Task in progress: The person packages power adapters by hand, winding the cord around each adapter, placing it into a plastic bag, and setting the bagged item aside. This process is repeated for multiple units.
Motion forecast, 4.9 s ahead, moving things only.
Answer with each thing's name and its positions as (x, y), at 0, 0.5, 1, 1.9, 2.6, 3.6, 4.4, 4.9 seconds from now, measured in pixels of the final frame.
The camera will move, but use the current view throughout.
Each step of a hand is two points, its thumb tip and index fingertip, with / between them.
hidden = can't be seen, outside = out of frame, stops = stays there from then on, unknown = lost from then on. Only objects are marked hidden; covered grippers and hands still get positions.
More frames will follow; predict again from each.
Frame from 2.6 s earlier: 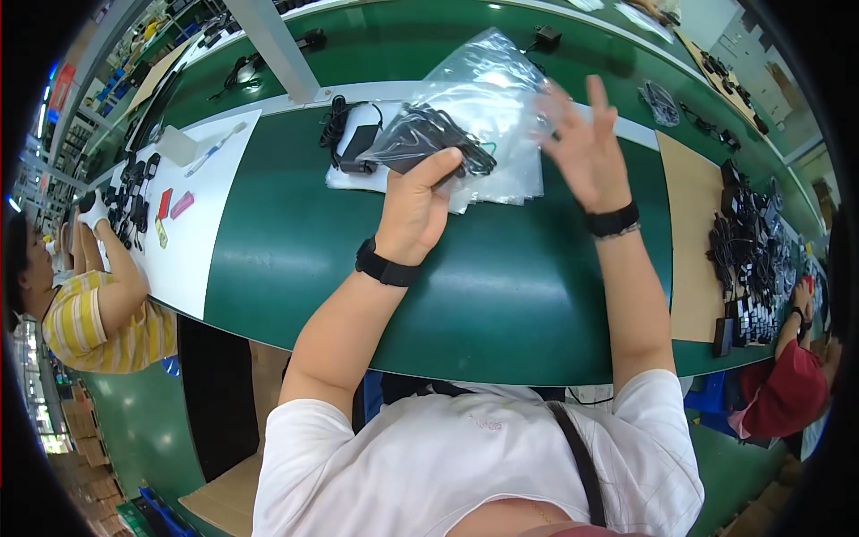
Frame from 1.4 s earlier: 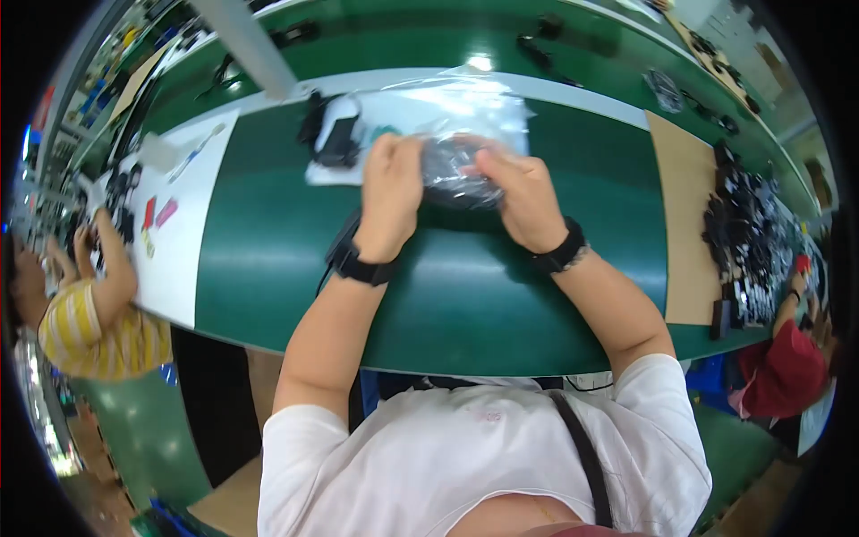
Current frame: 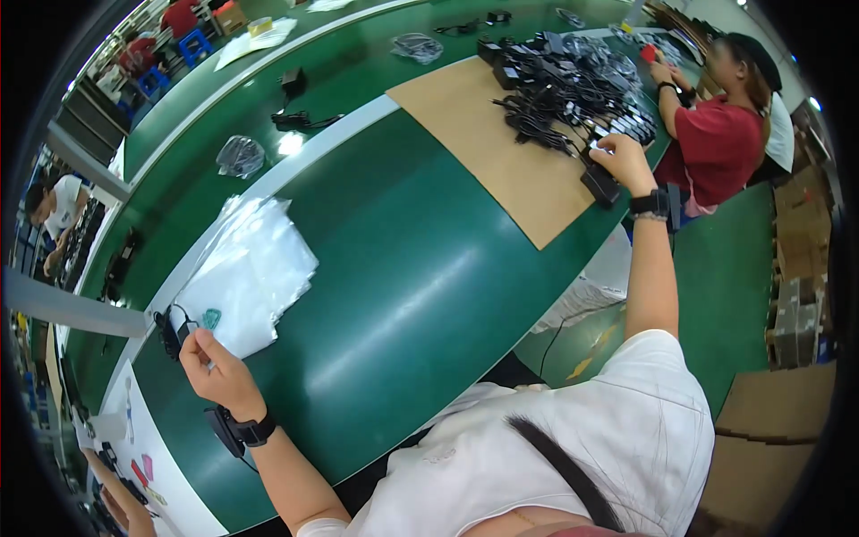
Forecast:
black power adapter with cord: (600, 184) (588, 158) (203, 251) (275, 305) (283, 311) (282, 321) (342, 161) (339, 167)
clear plastic bag: hidden hidden hidden (227, 316) (227, 316) (227, 316) (250, 280) (248, 281)
left hand: (202, 330)/(200, 331) (230, 320)/(223, 319) (221, 272)/(202, 248) (279, 303)/(269, 292) (301, 322)/(279, 294) (290, 322)/(281, 303) (238, 277)/(234, 277) (256, 288)/(251, 295)
right hand: (595, 147)/(604, 139) (601, 181)/(615, 154) (352, 308)/(275, 183) (305, 301)/(280, 269) (331, 337)/(283, 292) (305, 343)/(289, 300) (344, 168)/(349, 176) (342, 174)/(348, 181)

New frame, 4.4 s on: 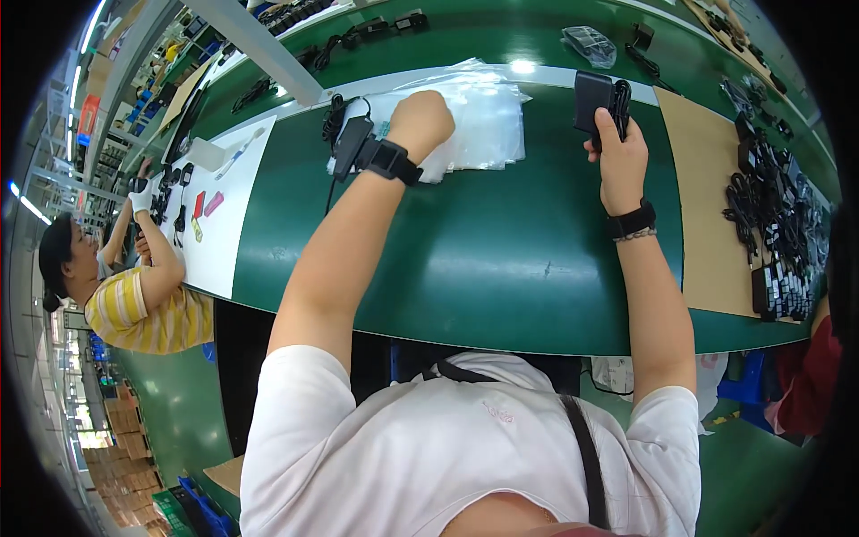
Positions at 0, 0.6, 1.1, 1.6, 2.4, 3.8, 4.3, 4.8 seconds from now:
black power adapter with cord: (596, 103) (589, 106) (587, 106) (469, 101) (585, 111) (499, 145) (462, 157) (464, 133)
clear plastic bag: (450, 128) (448, 126) (436, 139) (420, 161) (463, 132) (483, 143) (445, 158) (451, 126)
left hand: (442, 117)/(437, 116) (450, 136)/(440, 139) (438, 112)/(420, 125) (469, 162)/(444, 166) (520, 146)/(504, 138) (496, 178)/(492, 172) (500, 186)/(495, 186) (514, 193)/(507, 189)
right hand: (602, 108)/(597, 117) (595, 111)/(592, 121) (593, 111)/(589, 121) (499, 100)/(484, 112) (600, 113)/(590, 119) (512, 161)/(509, 168) (485, 172)/(486, 140) (474, 158)/(493, 116)

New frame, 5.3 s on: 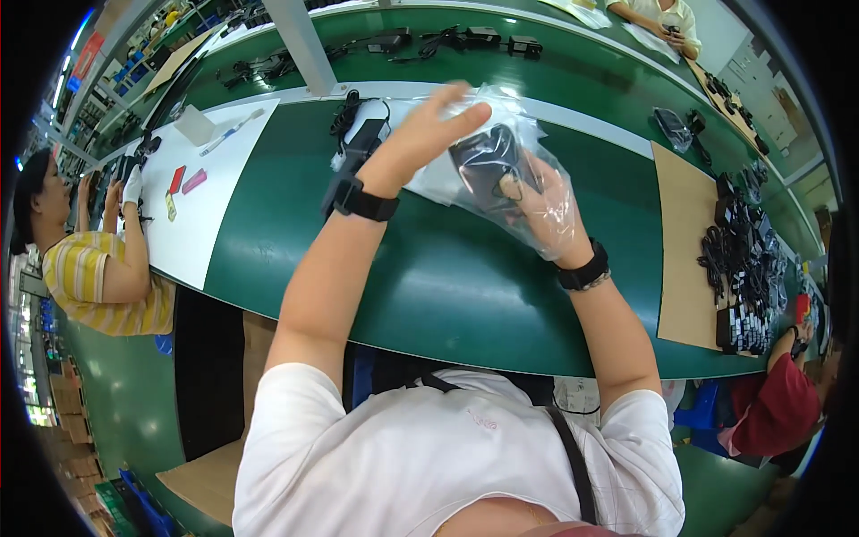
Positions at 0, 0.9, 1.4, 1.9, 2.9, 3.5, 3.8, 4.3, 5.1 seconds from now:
black power adapter with cord: (489, 161) (474, 155) (462, 142) (464, 146) (498, 180) (523, 162) (618, 80) (640, 103) (640, 103)
clear plastic bag: (507, 175) (494, 172) (498, 145) (516, 125) (502, 176) (523, 156) (618, 79) (640, 103) (640, 103)
black power adapter with cord: (483, 36) (483, 36) (483, 36) (483, 36) (483, 36) (483, 36) (483, 36) (539, 20) (433, 139)
left hand: (496, 116)/(471, 100) (499, 186)/(506, 167) (481, 170)/(479, 147) (489, 173)/(491, 146) (477, 163)/(485, 171) (450, 150)/(425, 138) (431, 148)/(417, 136) (444, 159)/(445, 148) (393, 118)/(453, 123)
right hand: (504, 177)/(505, 152) (502, 190)/(510, 145) (551, 166)/(554, 135) (546, 163)/(509, 147) (529, 184)/(512, 184) (549, 147)/(530, 142) (619, 96)/(619, 87) (513, 53)/(520, 53) (532, 207)/(506, 159)

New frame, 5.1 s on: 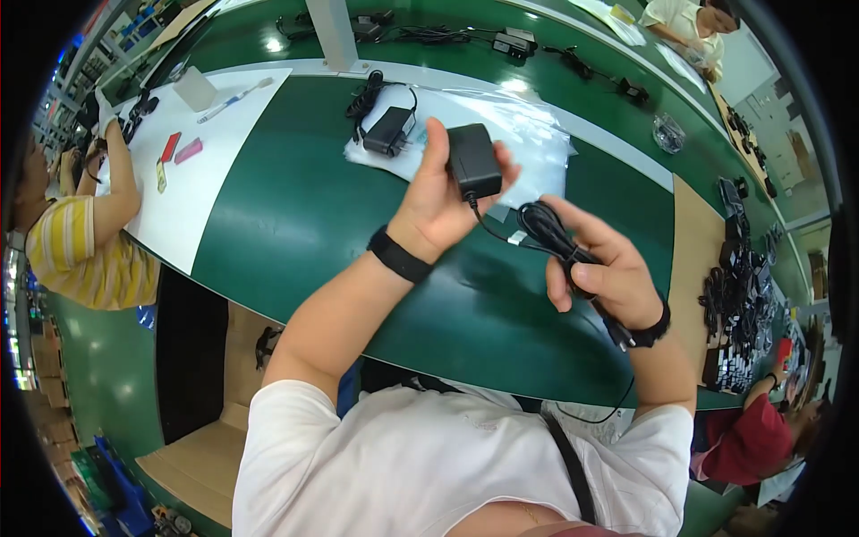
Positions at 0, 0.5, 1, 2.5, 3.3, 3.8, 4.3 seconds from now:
black power adapter with cord: (474, 160) (465, 151) (522, 198) (534, 209) (665, 236) (703, 262) (685, 253)
clear plastic bag: (463, 141) (463, 141) (463, 141) (463, 141) (470, 154) (455, 142) (445, 151)
left hand: (420, 120)/(487, 134) (507, 162)/(447, 113) (546, 221)/(501, 157) (542, 217)/(506, 171) (500, 178)/(481, 156) (449, 114)/(446, 119) (459, 119)/(442, 119)
right hand: (577, 260)/(548, 191) (568, 211)/(558, 182) (533, 232)/(542, 192) (526, 252)/(543, 204) (635, 234)/(631, 236) (632, 233)/(637, 224) (644, 237)/(640, 236)

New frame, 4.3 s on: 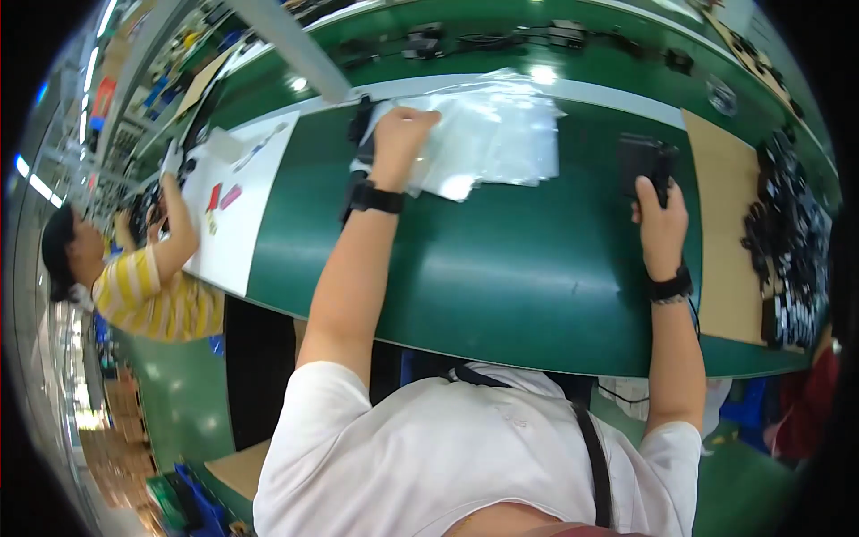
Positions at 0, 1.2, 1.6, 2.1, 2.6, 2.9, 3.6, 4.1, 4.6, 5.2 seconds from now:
black power adapter with cord: (644, 164) (509, 191) (518, 140) (521, 109) (480, 137) (487, 150) (454, 139) (474, 148) (476, 156) (485, 162)
clear plastic bag: (436, 148) (470, 194) (509, 122) (525, 105) (501, 143) (518, 173) (489, 138) (510, 130) (515, 138) (520, 140)
left hand: (434, 116)/(422, 120) (479, 151)/(477, 162) (521, 185)/(509, 181) (544, 170)/(510, 140) (467, 148)/(478, 144) (494, 162)/(506, 156) (458, 141)/(467, 128) (487, 164)/(489, 134) (488, 161)/(476, 144) (502, 180)/(479, 142)
right hand: (641, 176)/(641, 177) (515, 217)/(518, 176) (525, 153)/(520, 163) (515, 137)/(537, 94) (489, 167)/(494, 136) (501, 177)/(500, 138) (525, 148)/(538, 114) (539, 127)/(500, 122) (518, 143)/(503, 138) (525, 144)/(513, 138)

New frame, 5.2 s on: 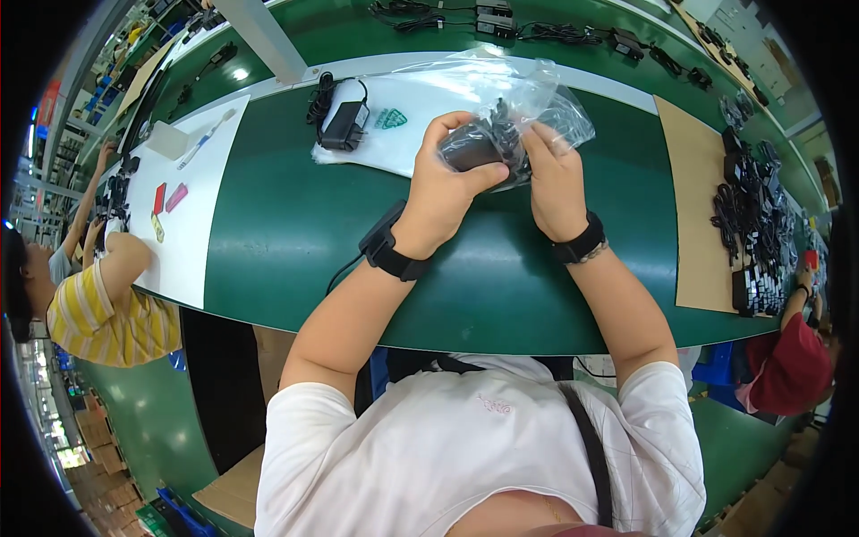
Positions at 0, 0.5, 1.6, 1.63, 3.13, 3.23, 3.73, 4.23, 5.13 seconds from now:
black power adapter with cord: (475, 145) (480, 154) (486, 169) (487, 174) hidden (616, 28) stops
clear plastic bag: (515, 124) (505, 134) (488, 164) (488, 166) hidden (616, 28) stops
black power adapter with cord: (494, 11) (494, 11) (494, 11) (494, 11) (558, 0) outside (490, 148) (353, 75) (468, 153)
left hand: (506, 166)/(478, 123) (501, 171)/(485, 123) (457, 128)/(442, 146) (457, 128)/(440, 148) (415, 144)/(404, 144) (411, 139)/(401, 137) (481, 169)/(490, 138) (346, 61)/(363, 40) (493, 166)/(462, 141)
right hand: (526, 129)/(510, 120) (520, 134)/(500, 145) (513, 145)/(495, 133) (509, 150)/(488, 137) (555, 13)/outside outside (499, 202)/(480, 118) (470, 206)/(452, 178) (489, 195)/(486, 134)

